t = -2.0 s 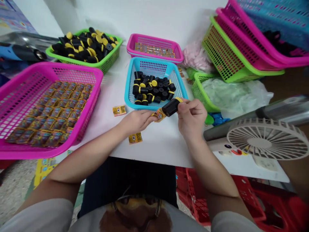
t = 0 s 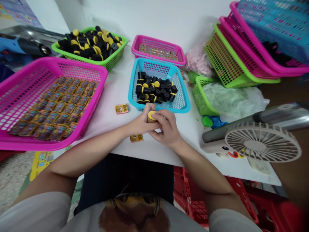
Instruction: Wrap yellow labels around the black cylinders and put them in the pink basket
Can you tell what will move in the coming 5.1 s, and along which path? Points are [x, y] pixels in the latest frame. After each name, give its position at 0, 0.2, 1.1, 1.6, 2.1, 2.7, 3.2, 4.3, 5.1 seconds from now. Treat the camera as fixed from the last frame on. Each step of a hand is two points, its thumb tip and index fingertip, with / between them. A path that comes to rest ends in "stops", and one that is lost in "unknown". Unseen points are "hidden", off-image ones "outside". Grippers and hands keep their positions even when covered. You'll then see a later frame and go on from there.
blue plastic basket of cylinders: [158, 85] [158, 85] [161, 88] [169, 76] [162, 79] [159, 85] stops
black cylinder with yellow cap: [152, 117] [150, 116] [28, 132] hidden hidden hidden hidden hidden hidden
black cylinder with yellow cap: hidden hidden hidden hidden hidden hidden hidden [186, 99] [177, 109]
yellow printed label sleeve: [137, 138] [137, 138] [137, 138] [137, 138] [137, 138] [137, 138] [137, 145] [164, 105] [162, 116]
left hand: [160, 125]/[154, 112] [155, 122]/[151, 109] [47, 136]/[36, 126] [38, 128]/[39, 126] [29, 108]/[25, 103] [137, 153]/[139, 142] [134, 153]/[140, 151] [164, 107]/[165, 90] [160, 117]/[162, 97]
right hand: [152, 124]/[151, 114] [149, 124]/[146, 116] [160, 112]/[160, 107] [160, 117]/[160, 120] [160, 115]/[160, 116] [153, 114]/[160, 111] [140, 104]/[146, 99] [189, 100]/[190, 92] [183, 108]/[175, 102]

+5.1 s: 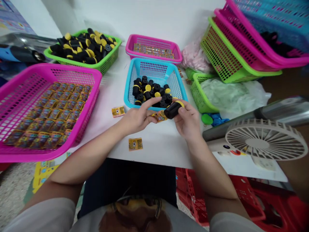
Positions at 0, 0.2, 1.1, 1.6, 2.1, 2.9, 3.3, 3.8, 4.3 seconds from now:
black cylinder with yellow cap: [173, 110] [173, 109] [161, 119] [160, 116] [158, 114] [153, 121] [152, 121] [152, 124] [155, 120]
yellow printed label sleeve: [160, 117] [160, 116] [152, 121] [153, 118] [156, 119] hidden hidden hidden [152, 122]
left hand: [157, 118]/[158, 98] [158, 117]/[158, 98] [161, 128]/[160, 96] [161, 125]/[158, 100] [163, 123]/[154, 99] [162, 130]/[161, 109] [160, 126]/[155, 107] [163, 134]/[165, 111] [164, 128]/[159, 111]
right hand: [179, 108]/[172, 102] [178, 110]/[174, 101] [163, 127]/[164, 115] [164, 120]/[162, 113] [157, 124]/[158, 111] [151, 129]/[150, 120] [152, 126]/[147, 120] [151, 132]/[148, 127] [153, 126]/[153, 121]

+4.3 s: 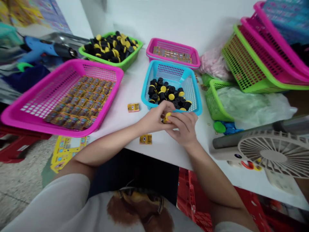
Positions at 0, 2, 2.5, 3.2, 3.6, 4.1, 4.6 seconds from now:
black cylinder with yellow cap: hidden hidden [181, 107] [187, 107] [196, 108] [188, 113] [179, 114]
yellow printed label sleeve: [146, 139] [144, 140] [149, 139] [164, 116] [172, 121] [173, 119] [168, 115]
left hand: [175, 127]/[173, 111] [141, 154]/[148, 145] [141, 143]/[144, 146] [171, 120]/[171, 117] [174, 121]/[179, 110] [172, 118]/[179, 114] [174, 120]/[179, 106]
right hand: [165, 124]/[166, 118] [152, 105]/[154, 101] [176, 111]/[182, 99] [182, 112]/[187, 100] [198, 110]/[198, 102] [192, 113]/[192, 108] [180, 118]/[183, 110]

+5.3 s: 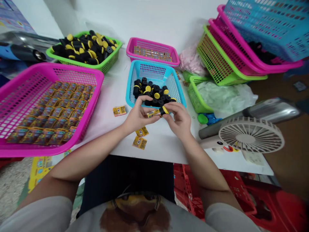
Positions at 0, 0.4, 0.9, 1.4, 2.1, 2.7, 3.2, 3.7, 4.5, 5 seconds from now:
black cylinder with yellow cap: [162, 111] [154, 114] [148, 120] [149, 122] [28, 123] [4, 138] [3, 137] stops
yellow printed label sleeve: [154, 113] [154, 123] hidden hidden [26, 128] [6, 139] [4, 138] stops
black cylinder with yellow cap: hidden hidden hidden hidden hidden hidden hidden [152, 99] [174, 102] [167, 110]
yellow printed label sleeve: [140, 143] [140, 143] [140, 143] [140, 143] [140, 143] [140, 143] [140, 143] [141, 153] [158, 115] [156, 116]
left hand: [161, 118]/[151, 102] [160, 119]/[156, 104] [157, 130]/[158, 111] [160, 131]/[157, 110] [59, 123]/[46, 119] [29, 130]/[19, 130] [79, 126]/[81, 112] [135, 164]/[141, 156] [160, 112]/[154, 120] [153, 117]/[158, 117]
right hand: [162, 116]/[163, 106] [151, 125]/[152, 109] [147, 130]/[145, 121] [148, 131]/[146, 124] [154, 121]/[153, 116] [155, 116]/[153, 116] [153, 106]/[151, 105] [149, 102]/[148, 98] [178, 101]/[178, 101] [171, 109]/[174, 113]

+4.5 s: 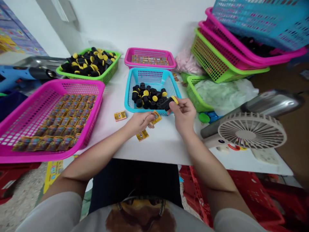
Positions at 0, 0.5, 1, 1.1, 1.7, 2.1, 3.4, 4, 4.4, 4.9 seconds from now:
black cylinder with yellow cap: [169, 104] [162, 112] [158, 117] [157, 116] [155, 119] [150, 115] [150, 118] [75, 124] hidden hidden
yellow printed label sleeve: [155, 117] [154, 118] [152, 120] [151, 119] [151, 124] [150, 121] [148, 119] [76, 127] hidden hidden
left hand: [155, 114]/[152, 122] [148, 119]/[156, 119] [161, 125]/[159, 126] [159, 125]/[157, 125] [158, 118]/[155, 124] [155, 116]/[157, 117] [159, 122]/[151, 114] [84, 121]/[77, 122] [84, 126]/[84, 118] [149, 147]/[149, 136]
right hand: [171, 102]/[174, 103] [165, 110]/[170, 114] [160, 119]/[163, 116] [159, 118]/[159, 112] [159, 119]/[155, 110] [148, 130]/[147, 108] [152, 124]/[152, 117] [154, 121]/[151, 115] [162, 106]/[159, 106] [139, 102]/[142, 95]

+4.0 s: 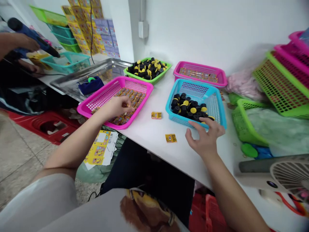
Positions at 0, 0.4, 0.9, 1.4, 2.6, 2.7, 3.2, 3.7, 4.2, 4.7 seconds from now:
black cylinder with yellow cap: hidden hidden hidden [202, 110] [209, 120] [207, 119] [196, 122] [196, 125] [192, 126] [186, 129]
yellow printed label sleeve: [171, 138] [171, 138] [170, 137] [174, 152] [196, 124] [196, 123] [190, 123] [190, 130] stops
left hand: [134, 109]/[129, 108] [131, 112]/[131, 107] [174, 151]/[176, 142] [168, 151]/[178, 153] [195, 123]/[189, 129] [197, 123]/[189, 131] [199, 132]/[194, 124] [196, 125]/[195, 113] [200, 135]/[191, 121] [197, 141]/[197, 126]
right hand: [188, 129]/[188, 123] [202, 118]/[199, 117] [176, 109]/[181, 103] [197, 111]/[201, 105] [212, 119]/[215, 125] [210, 120]/[214, 125] [198, 125]/[200, 129] [202, 130]/[197, 125] [186, 132]/[193, 122] [181, 136]/[184, 130]

